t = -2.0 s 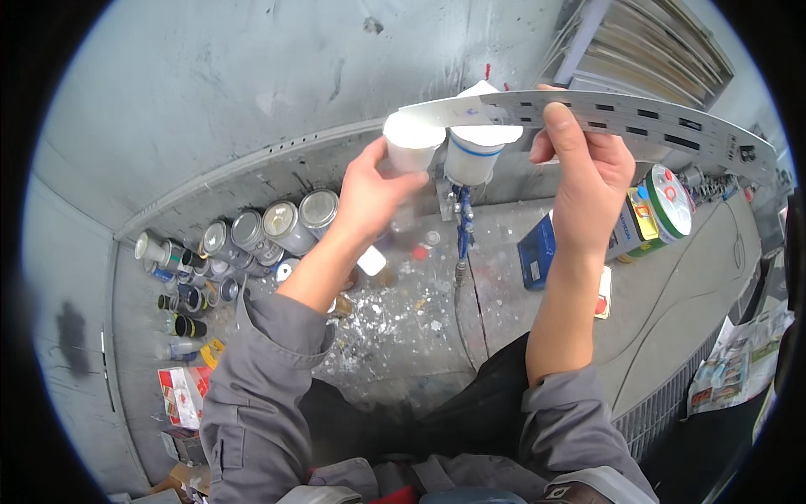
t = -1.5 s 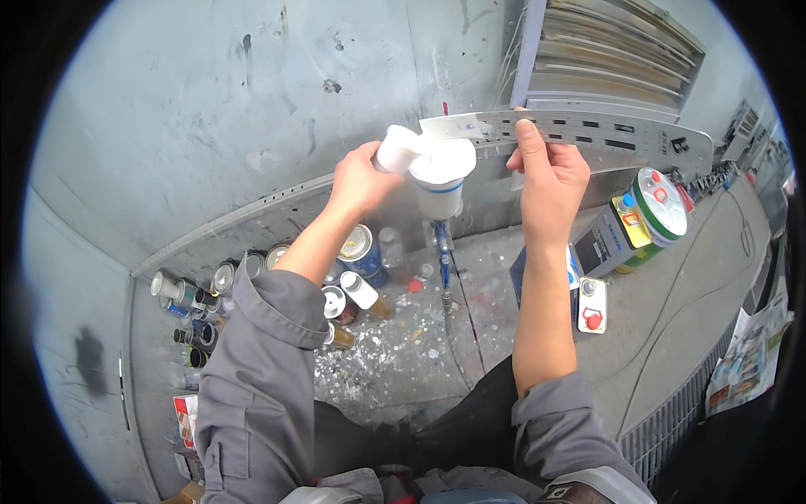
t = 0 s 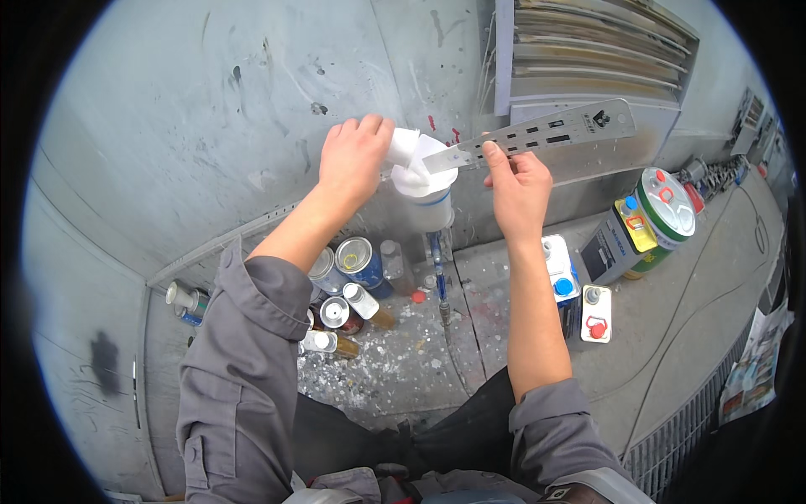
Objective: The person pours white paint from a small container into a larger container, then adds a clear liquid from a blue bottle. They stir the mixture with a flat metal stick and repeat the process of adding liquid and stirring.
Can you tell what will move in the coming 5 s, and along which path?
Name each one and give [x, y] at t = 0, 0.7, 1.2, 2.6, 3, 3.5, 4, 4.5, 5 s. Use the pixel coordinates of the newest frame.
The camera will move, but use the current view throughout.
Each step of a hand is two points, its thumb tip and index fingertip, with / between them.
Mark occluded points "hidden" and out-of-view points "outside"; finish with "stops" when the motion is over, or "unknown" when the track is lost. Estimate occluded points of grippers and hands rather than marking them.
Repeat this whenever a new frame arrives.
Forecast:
small plastic mixing cup: [402, 147] [411, 137] [406, 153] [325, 370] [335, 387] stops
flat slotted metal stirring stick: [531, 135] [533, 135] [528, 132] [333, 304] [350, 372] [345, 377] [346, 373] stops
plastic cup of white paint: hidden hidden hidden [262, 365] [262, 365] [258, 367] [260, 378] [288, 396] [293, 396]
left hand: [367, 153]/[386, 126] [378, 136]/[399, 110] [372, 156]/[391, 132] [353, 387]/[355, 355] [354, 394]/[345, 379] [292, 365]/[278, 358] [296, 379]/[279, 365] [322, 401]/[304, 381] [323, 400]/[305, 377]
right hand: [485, 141]/[483, 145] [485, 140]/[485, 158] [483, 150]/[482, 148] [327, 350]/[337, 348] [339, 383]/[339, 379] [333, 387]/[333, 382] [333, 383]/[333, 377] [337, 383]/[343, 383] [331, 383]/[345, 387]

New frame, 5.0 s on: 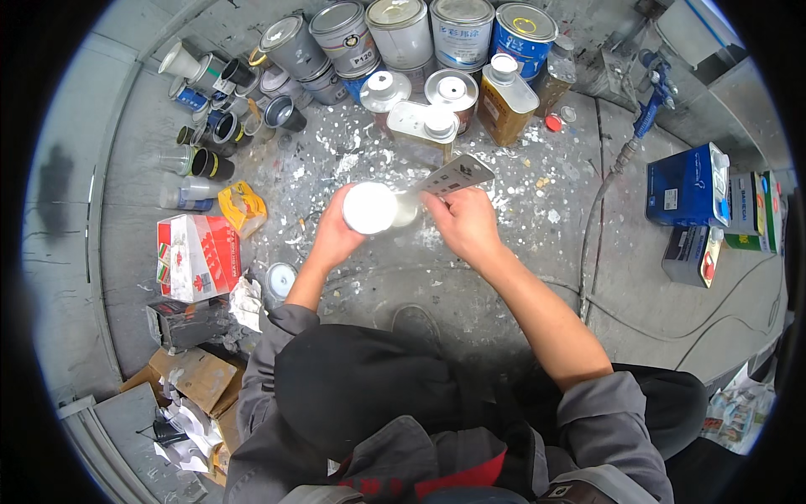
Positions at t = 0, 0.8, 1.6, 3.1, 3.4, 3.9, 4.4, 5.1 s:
small plastic mixing cup: [404, 210] [404, 210] [404, 210] [404, 210] [404, 210] [404, 210] [404, 210] [444, 210]
flat slotted metal stirring stick: [448, 179] [447, 178] [447, 178] [418, 197] [444, 184] [442, 208] [456, 196] [582, 73]
plastic cup of white paint: [370, 208] [363, 203] [362, 204] [358, 220] [333, 205] [289, 152] [297, 154] [297, 154]
left hand: [379, 227]/[359, 185] [365, 221]/[349, 178] [359, 217]/[349, 178] [377, 234]/[364, 193] [361, 228]/[342, 185] [318, 159]/[293, 148] [379, 232]/[374, 211] [447, 230]/[461, 188]
right hand: [421, 198]/[438, 212] [419, 197]/[436, 210] [422, 194]/[436, 205] [407, 216]/[405, 205] [420, 203]/[416, 195] [413, 212]/[404, 200] [422, 207]/[420, 200] [535, 153]/[539, 151]

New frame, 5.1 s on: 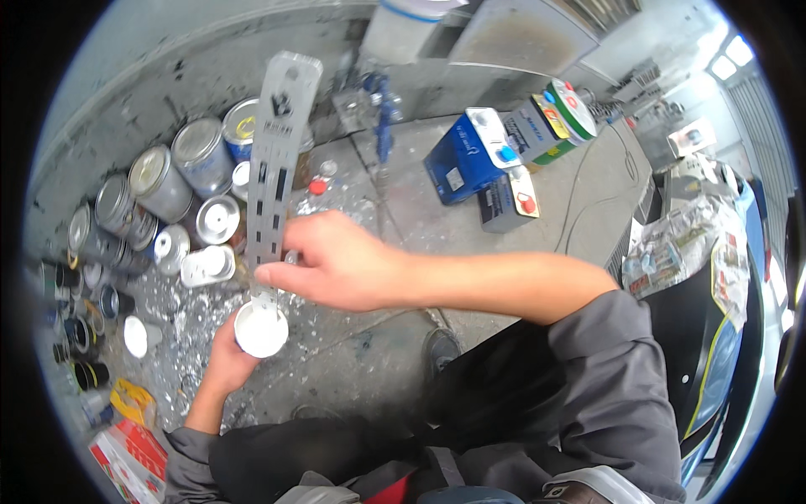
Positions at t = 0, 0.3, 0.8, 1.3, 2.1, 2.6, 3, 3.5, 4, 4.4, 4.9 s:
small plastic mixing cup: [261, 330] [305, 277] [417, 224] [436, 240] [456, 247] [458, 246] [452, 238] [405, 227] [398, 223] [411, 219] [428, 216]
flat slotted metal stirring stick: [276, 176] [336, 91] [429, 76] [477, 145] [511, 162] [512, 158] [498, 152] [425, 116] [400, 103] [426, 100] [456, 100]
small dark rectangular can with red cap: [508, 202] [508, 202] [506, 202] [561, 245] [566, 257] [569, 258] [558, 246] [519, 200] [525, 185] stops
large blue rectangular can: [470, 156] [470, 156] [470, 156] [470, 156] [470, 156] [470, 156] [470, 156] [470, 156] [470, 156] [486, 169] [593, 238]
left hand: [272, 345]/[262, 305] [326, 312]/[327, 256] [432, 251]/[423, 212] [432, 262]/[425, 228] [450, 269]/[443, 237] [448, 268]/[443, 234] [445, 263]/[436, 228] [410, 251]/[396, 216] [411, 247]/[394, 218] [417, 244]/[400, 211] [426, 244]/[414, 206]
right hand: [266, 281]/[276, 266] [555, 169]/[564, 165] [503, 205]/[521, 195] [564, 248]/[551, 222] [532, 251]/[528, 231] [533, 252]/[527, 231] [553, 254]/[542, 225] [521, 196]/[532, 187] [488, 164]/[510, 139] [501, 163]/[512, 145] [597, 217]/[576, 189]

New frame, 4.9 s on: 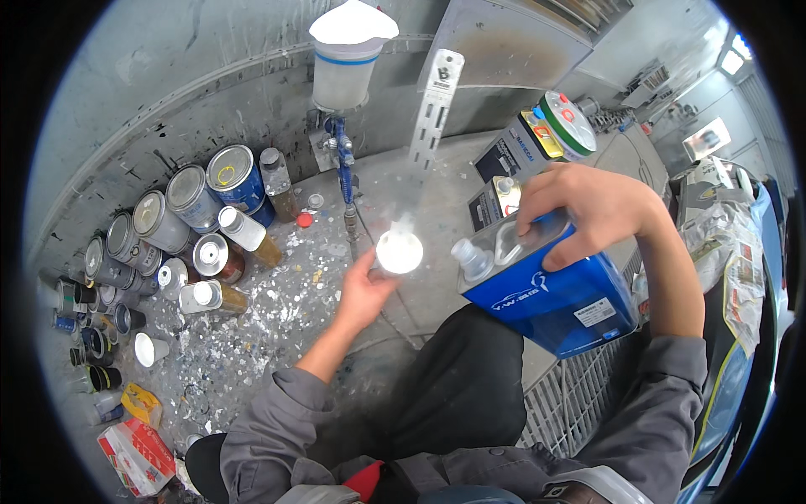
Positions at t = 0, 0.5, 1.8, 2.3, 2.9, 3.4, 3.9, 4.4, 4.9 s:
small plastic mixing cup: [398, 253] [421, 262] [386, 244] [365, 265] [364, 263] [356, 264] [347, 255] stops
flat slotted metal stirring stick: [427, 132] [473, 159] [419, 117] [396, 135] [420, 210] [402, 192] [379, 184] [376, 182] [370, 175]
large blue rectangular can: [552, 285] [546, 288] [487, 237] [446, 180] [348, 216] stops
left hand: [397, 279]/[388, 242] [416, 289]/[407, 252] [384, 271]/[374, 231] [367, 290]/[353, 252] [368, 288]/[357, 251] [355, 286]/[345, 249] [349, 282]/[337, 247] [346, 282]/[331, 245] [346, 282]/[328, 243]
right hand: [552, 264]/[533, 230] [497, 267]/[496, 236] [505, 203]/[508, 180] [452, 174]/[473, 152] [380, 249]/[370, 236] [365, 238]/[356, 228] [346, 234]/[351, 229] [349, 235]/[347, 224] [341, 224]/[342, 218]

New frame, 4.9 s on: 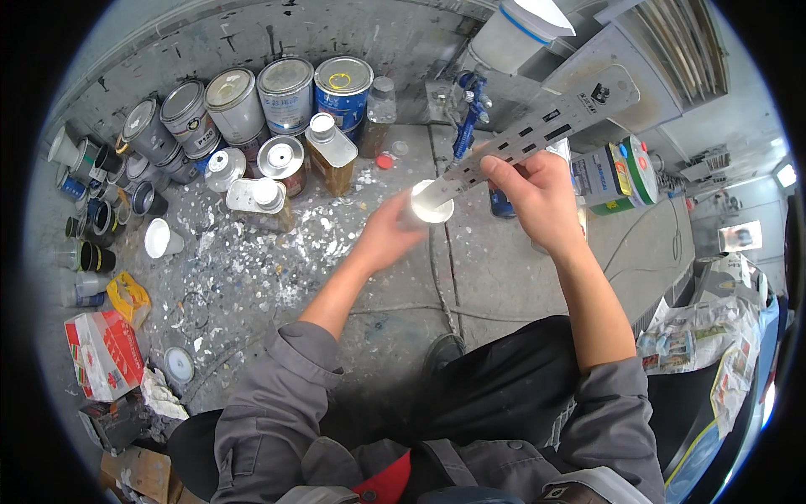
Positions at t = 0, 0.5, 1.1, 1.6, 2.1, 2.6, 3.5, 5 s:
right hand: [484, 167]/[480, 163] [470, 177]/[466, 170] [476, 174]/[473, 168] [486, 159]/[483, 160] [490, 157]/[484, 155] [475, 169]/[471, 164] [487, 155]/[482, 156] [478, 160]/[473, 154]

